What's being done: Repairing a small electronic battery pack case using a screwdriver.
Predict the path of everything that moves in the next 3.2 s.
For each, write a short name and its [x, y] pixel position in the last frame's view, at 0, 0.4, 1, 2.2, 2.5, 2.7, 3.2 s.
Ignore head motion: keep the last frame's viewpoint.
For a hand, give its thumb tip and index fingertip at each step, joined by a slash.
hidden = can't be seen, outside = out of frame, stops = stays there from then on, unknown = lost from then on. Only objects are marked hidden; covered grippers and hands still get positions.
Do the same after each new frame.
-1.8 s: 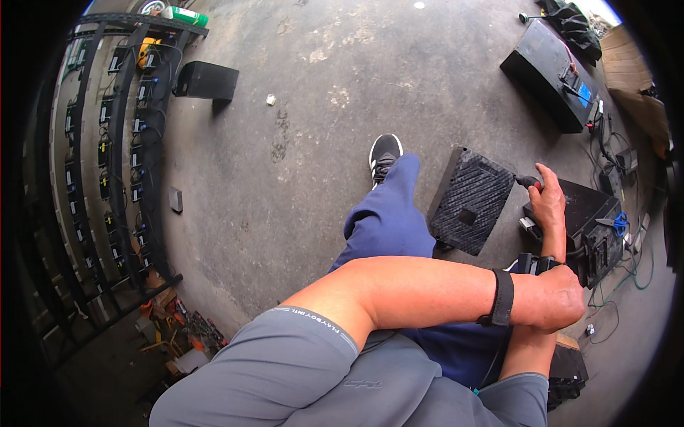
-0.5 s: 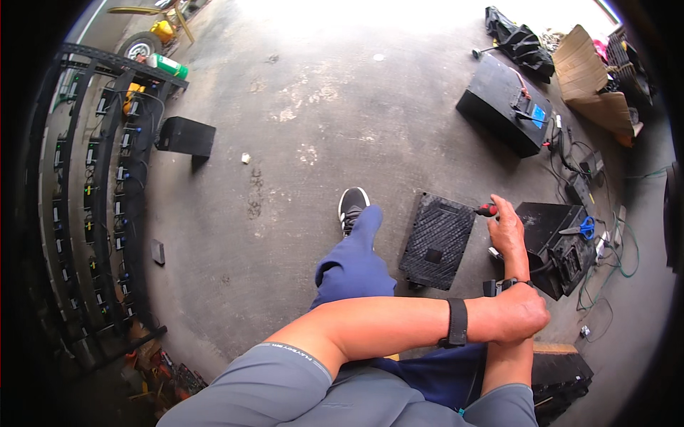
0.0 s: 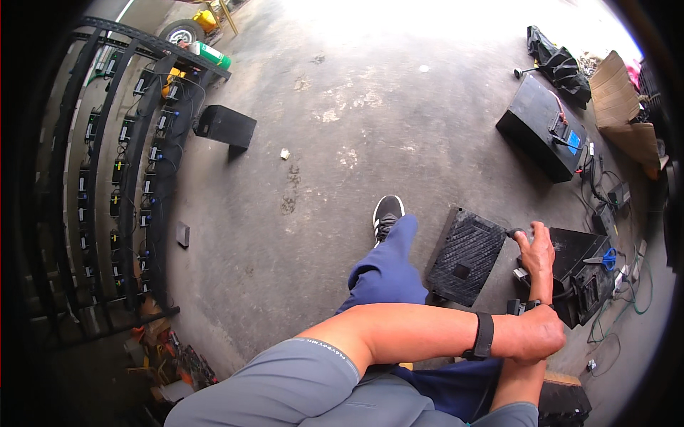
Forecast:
left hand: [535, 348]/[542, 343] [540, 350]/[543, 343] [537, 350]/[544, 343] [550, 340]/[555, 334] [556, 328]/[562, 317] [556, 321]/[563, 307] [548, 321]/[554, 295]
right hand: [523, 235]/[534, 223] [520, 235]/[532, 217] [525, 235]/[534, 217] [529, 236]/[535, 222] [528, 239]/[535, 226] [530, 231]/[536, 219] [536, 231]/[542, 218]

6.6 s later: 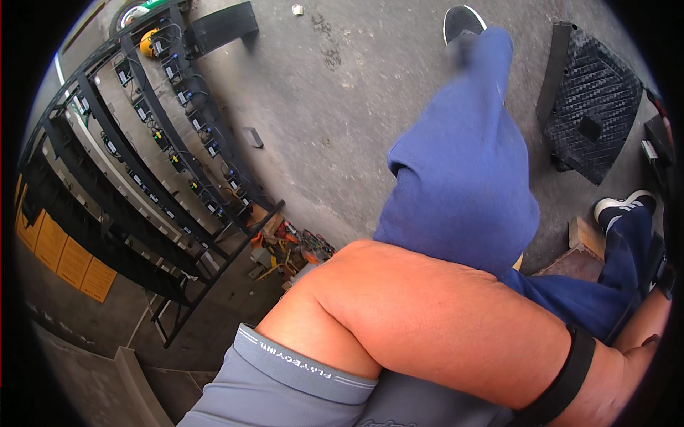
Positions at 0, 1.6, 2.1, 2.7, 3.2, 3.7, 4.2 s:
left hand: [611, 245]/[621, 214] [584, 186]/[594, 121] unknown

